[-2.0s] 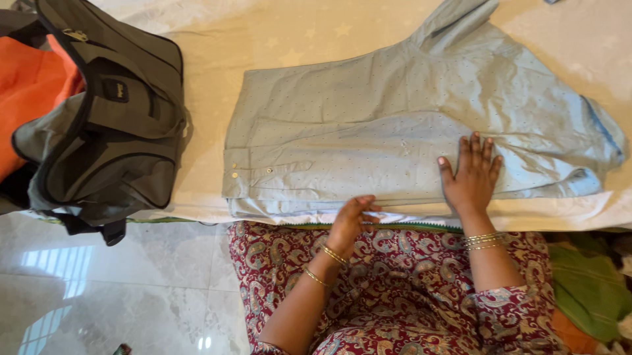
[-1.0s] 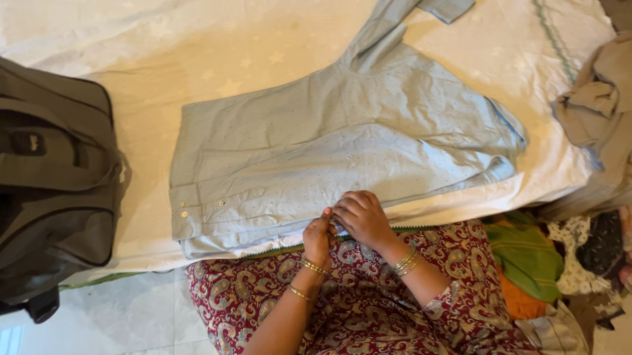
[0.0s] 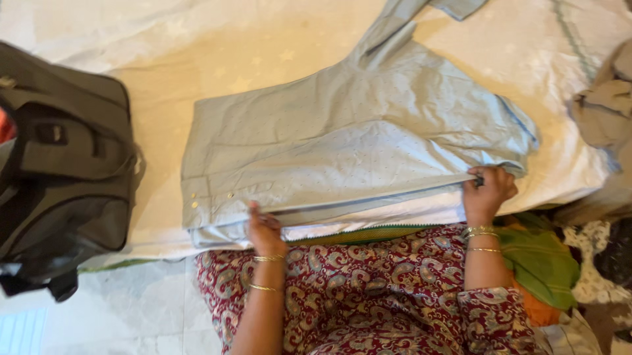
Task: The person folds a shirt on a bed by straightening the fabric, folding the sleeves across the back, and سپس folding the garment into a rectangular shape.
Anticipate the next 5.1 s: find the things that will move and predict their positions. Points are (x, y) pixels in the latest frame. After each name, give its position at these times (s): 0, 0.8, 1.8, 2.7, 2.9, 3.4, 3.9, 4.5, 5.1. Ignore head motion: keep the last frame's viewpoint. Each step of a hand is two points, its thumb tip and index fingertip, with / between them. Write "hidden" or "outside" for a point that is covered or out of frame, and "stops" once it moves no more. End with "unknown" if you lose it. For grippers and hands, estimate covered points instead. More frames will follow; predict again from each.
light blue long-sleeved shirt: (360, 140) (363, 140) (359, 141) (358, 142) (358, 140) (357, 144) (359, 146) (356, 146) (351, 149)
left hand: (251, 203)/(259, 220) (195, 221)/(163, 218) (200, 218)/(176, 218) (223, 189)/(209, 186) (233, 175)/(209, 153) (213, 201)/(193, 186) (190, 211)/(193, 208) (197, 219)/(190, 219) (196, 231)/(190, 231)
right hand: (468, 178)/(471, 175) (482, 178)/(478, 173) (456, 163)/(471, 163) (460, 162)/(469, 159) (459, 162)/(468, 160) (458, 164)/(466, 160) (457, 164)/(465, 161) (465, 166)/(476, 163) (462, 172)/(472, 169)

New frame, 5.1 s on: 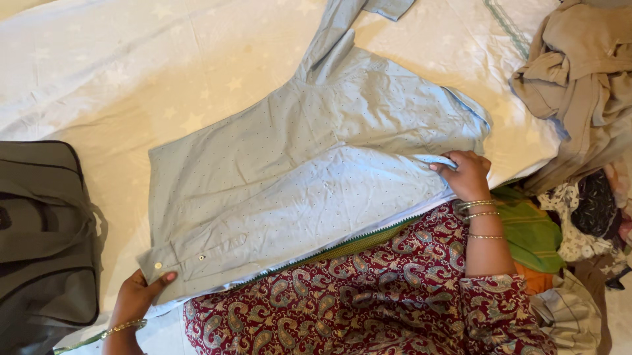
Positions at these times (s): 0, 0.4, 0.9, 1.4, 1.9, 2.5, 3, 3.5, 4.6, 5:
left hand: (174, 279)/(169, 279) (167, 274)/(154, 281) (141, 268)/(136, 278) (168, 251)/(147, 255) (259, 209)/(236, 195) (205, 193)/(177, 189) (187, 156)/(155, 157) (175, 150)/(167, 151) (230, 194)/(225, 187) (236, 183)/(215, 171)
right hand: (430, 167)/(439, 163) (416, 165)/(423, 152) (341, 144)/(345, 144) (340, 143)/(342, 139) (277, 213)/(280, 177) (363, 152)/(381, 129) (366, 151)/(382, 130) (367, 152)/(379, 131) stops

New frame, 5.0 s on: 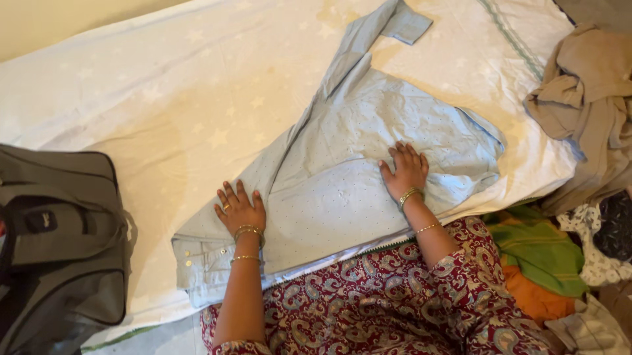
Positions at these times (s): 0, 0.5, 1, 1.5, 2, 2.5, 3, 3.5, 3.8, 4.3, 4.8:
light blue long-sleeved shirt: (344, 176) (350, 180) (358, 187) (364, 189) (348, 184) (356, 188) (348, 199) (346, 198) stops
left hand: (256, 194)/(237, 181) (255, 192)/(238, 180) (257, 193)/(240, 180) (257, 196)/(240, 183) (251, 194)/(240, 183) (200, 207)/(199, 200) (219, 273)/(221, 267) (207, 213)/(191, 204) (206, 213)/(187, 206) stops
right hand: (382, 164)/(391, 151) (318, 113)/(303, 104) (388, 61)/(389, 48) (505, 67)/(530, 47) (468, 155)/(483, 151) (499, 162)/(505, 157) (590, 191)/(593, 194) (455, 137)/(454, 125) (420, 111)/(429, 122) (430, 104)/(433, 118) (430, 153)/(439, 123)

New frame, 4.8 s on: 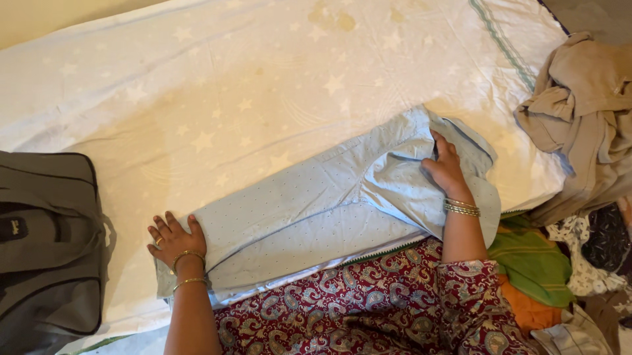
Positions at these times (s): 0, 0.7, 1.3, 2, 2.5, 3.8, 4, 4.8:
left hand: (191, 218)/(165, 212) (190, 217)/(164, 212) (191, 219)/(165, 214) (188, 221)/(162, 216) (311, 174)/(286, 154) (193, 229)/(161, 227) (192, 229)/(161, 226) (185, 222)/(155, 220)
right hand: (421, 162)/(431, 131) (440, 177)/(451, 165) (223, 237)/(225, 206) (399, 137)/(419, 119) (399, 136)/(422, 117) (401, 137)/(424, 118) (400, 137)/(422, 118) (496, 216)/(496, 216)

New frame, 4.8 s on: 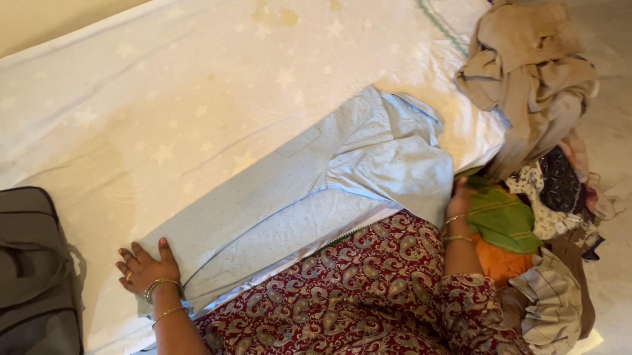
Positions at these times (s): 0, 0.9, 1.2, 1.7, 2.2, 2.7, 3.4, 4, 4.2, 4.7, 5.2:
light blue long-sleeved shirt: (301, 192) (307, 205) (305, 197) stops
left hand: (163, 240)/(131, 244) (240, 219)/(266, 200) (230, 229)/(256, 213) (222, 254)/(204, 221) (143, 281)/(154, 248) (140, 280)/(152, 258) (134, 286)/(146, 259) (129, 293)/(143, 260) (134, 286)/(145, 257) (125, 295)/(137, 263) (237, 212)/(199, 205)
right hand: (460, 177)/(462, 178) (283, 227)/(272, 222) (322, 173)/(322, 169) (370, 129)/(367, 120) (366, 123)/(366, 119) (344, 110)/(343, 110) (340, 110)/(343, 102) (245, 224)/(246, 190) (288, 179)/(303, 150) (331, 140)/(355, 116) (332, 138)/(356, 116)

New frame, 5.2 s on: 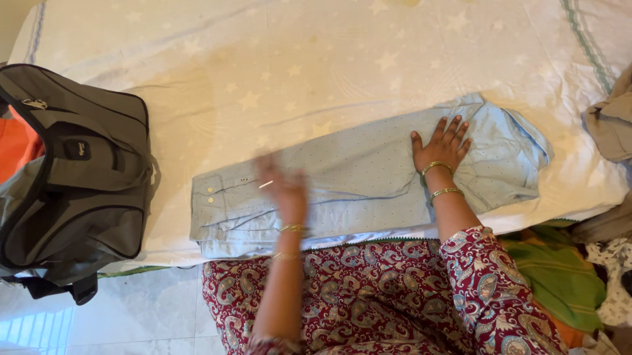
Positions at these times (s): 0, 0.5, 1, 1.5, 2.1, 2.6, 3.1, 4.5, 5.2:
left hand: (300, 172)/(271, 153) (377, 150)/(358, 132) (259, 174)/(237, 158) (252, 174)/(237, 160) (252, 177)/(236, 162) (246, 178)/(238, 167) stops
right hand: (414, 133)/(448, 118) (417, 135)/(446, 119) (419, 138)/(446, 122) (252, 194)/(262, 168) (380, 124)/(410, 115) (418, 105)/(454, 96) (385, 111)/(412, 96) (338, 175)/(361, 152) (413, 110)/(453, 102)

